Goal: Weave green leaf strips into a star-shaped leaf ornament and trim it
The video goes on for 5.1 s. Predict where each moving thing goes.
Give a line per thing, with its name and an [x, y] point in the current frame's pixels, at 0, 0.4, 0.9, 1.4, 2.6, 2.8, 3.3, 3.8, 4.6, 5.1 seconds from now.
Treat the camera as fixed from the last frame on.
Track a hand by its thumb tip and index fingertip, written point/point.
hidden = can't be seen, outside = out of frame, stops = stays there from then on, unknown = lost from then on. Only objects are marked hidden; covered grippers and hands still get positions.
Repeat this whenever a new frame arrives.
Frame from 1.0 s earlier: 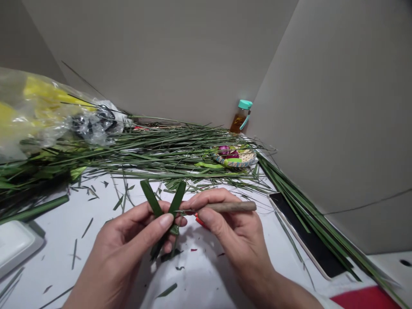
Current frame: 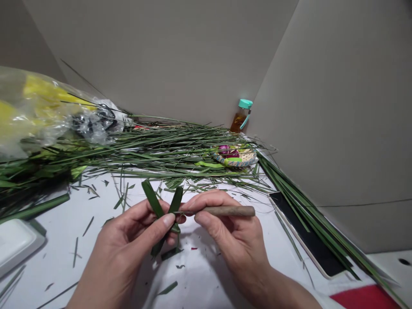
wooden-handled awl: [219, 211] [218, 211] [216, 210] [215, 210] [214, 211] [215, 211] [212, 214] [212, 219] [200, 247] [184, 276]
left hand: [178, 211]/[176, 208] [176, 213]/[174, 210] [177, 210]/[175, 211] [175, 210]/[174, 212] [177, 207]/[174, 215] [176, 208]/[172, 217] [176, 210]/[172, 218] [178, 212]/[174, 214] [182, 220]/[176, 221] unknown
right hand: [194, 214]/[185, 213] [195, 213]/[184, 213] [193, 213]/[184, 212] [193, 211]/[182, 213] [192, 212]/[182, 215] [192, 212]/[182, 215] [189, 214]/[181, 217] [188, 218]/[179, 222] [187, 242]/[169, 236] [179, 244]/[161, 236]

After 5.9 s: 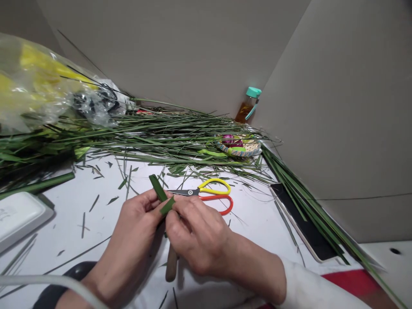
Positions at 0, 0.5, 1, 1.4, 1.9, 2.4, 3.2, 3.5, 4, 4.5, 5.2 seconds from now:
woven green leaf ornament: [165, 204] [165, 203] [170, 203] [172, 199] [170, 199] [172, 201] [172, 202] [172, 201] [171, 201] [170, 201] [168, 205]
wooden-handled awl: [173, 255] [176, 254] [203, 223] [215, 195] [219, 185] [221, 187] [221, 187] [219, 186] [218, 187] [216, 197] [206, 221]
left hand: [184, 203]/[180, 201] [185, 202]/[181, 200] [191, 201]/[186, 201] [186, 193]/[183, 200] [186, 193]/[180, 202] [186, 195]/[183, 205] [186, 195]/[180, 208] [187, 195]/[181, 207] [189, 196]/[183, 206] [186, 197]/[183, 203] [183, 200]/[182, 206]
right hand: [178, 229]/[166, 220] [179, 227]/[163, 219] [193, 216]/[174, 216] [195, 195]/[187, 198] [198, 187]/[192, 191] [198, 190]/[193, 191] [199, 190]/[194, 192] [200, 187]/[194, 189] [199, 189]/[193, 193] [195, 195]/[185, 199] [188, 217]/[169, 210]

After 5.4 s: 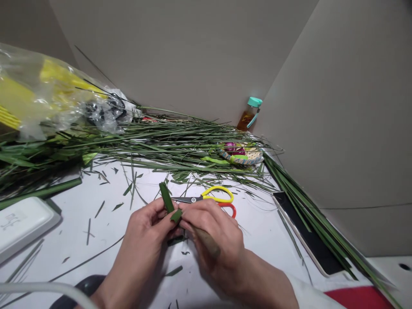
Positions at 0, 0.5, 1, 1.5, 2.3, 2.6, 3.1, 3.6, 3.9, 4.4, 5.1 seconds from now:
wooden-handled awl: [203, 236] [194, 259] [188, 263] [185, 265] [181, 268] [179, 268] [182, 268] [187, 264] [208, 232] [213, 225] [199, 262]
left hand: [187, 212]/[189, 209] [184, 219]/[188, 209] [186, 218]/[188, 208] [183, 219]/[188, 208] [185, 217]/[188, 207] [184, 218]/[187, 209] [185, 218]/[189, 208] [186, 218]/[190, 209] [191, 211]/[191, 208] [194, 207]/[193, 206] [190, 213]/[190, 205]
right hand: [193, 231]/[173, 223] [188, 232]/[171, 227] [188, 234]/[172, 229] [186, 238]/[170, 230] [187, 238]/[171, 231] [185, 238]/[170, 231] [184, 237]/[171, 232] [186, 233]/[170, 231] [192, 220]/[181, 218] [194, 217]/[183, 215] [189, 229]/[170, 228]

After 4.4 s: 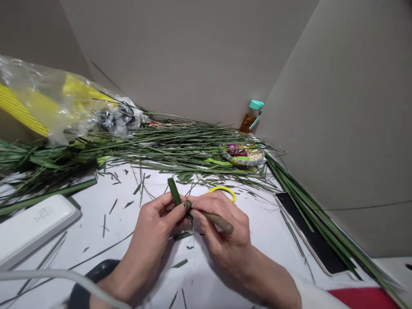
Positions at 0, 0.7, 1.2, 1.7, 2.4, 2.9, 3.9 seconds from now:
woven green leaf ornament: [181, 207] [177, 210] [178, 210] [180, 203] [191, 214] [196, 216] [202, 211]
wooden-handled awl: [214, 219] [202, 251] [202, 239] [221, 226] [212, 194] [212, 197] [217, 196]
left hand: [197, 204]/[196, 203] [194, 209]/[193, 202] [193, 207]/[194, 202] [194, 199]/[189, 206] [206, 213]/[205, 218] [207, 217]/[207, 221] [204, 210]/[204, 218]
right hand: [197, 212]/[187, 210] [193, 223]/[176, 220] [196, 220]/[178, 218] [204, 216]/[194, 218] [190, 223]/[192, 203] [194, 206]/[192, 205] [193, 201]/[205, 208]

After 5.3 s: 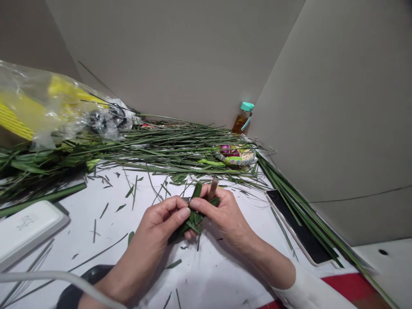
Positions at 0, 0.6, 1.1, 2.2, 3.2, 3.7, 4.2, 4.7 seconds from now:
woven green leaf ornament: [192, 215] [194, 215] [186, 207] stops
wooden-handled awl: [212, 191] [214, 190] [220, 185] [217, 199] [221, 196] stops
left hand: [195, 205]/[194, 216] [198, 208]/[196, 215] [188, 200]/[183, 212] [187, 201]/[183, 213] [188, 202]/[188, 209] stops
right hand: [188, 199]/[200, 207] [190, 197]/[200, 204] [210, 183]/[203, 190] [190, 203]/[194, 202] [195, 202]/[195, 199] [195, 202]/[195, 201] stops

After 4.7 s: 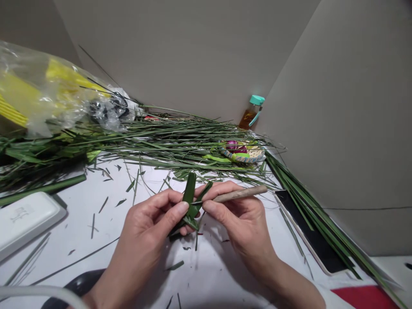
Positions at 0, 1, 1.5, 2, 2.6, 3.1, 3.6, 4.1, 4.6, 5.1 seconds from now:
woven green leaf ornament: [190, 209] [192, 210] [191, 212] [183, 215] [186, 209] [194, 212] stops
wooden-handled awl: [231, 196] [233, 196] [231, 201] [213, 236] [238, 223] [241, 204] [238, 204] [237, 205] [236, 207] [233, 206]
left hand: [194, 202]/[192, 212] [194, 203]/[194, 214] [198, 208]/[193, 218] [199, 210]/[190, 213] [195, 203]/[189, 213] [199, 207]/[195, 217] [201, 211]/[197, 221] [201, 211]/[194, 220] [201, 210]/[194, 220] [199, 212]/[194, 224]
right hand: [201, 202]/[202, 204] [203, 199]/[201, 203] [200, 206]/[197, 210] [192, 215]/[182, 218] [200, 208]/[189, 216] [211, 201]/[198, 205] [202, 204]/[193, 211] stops

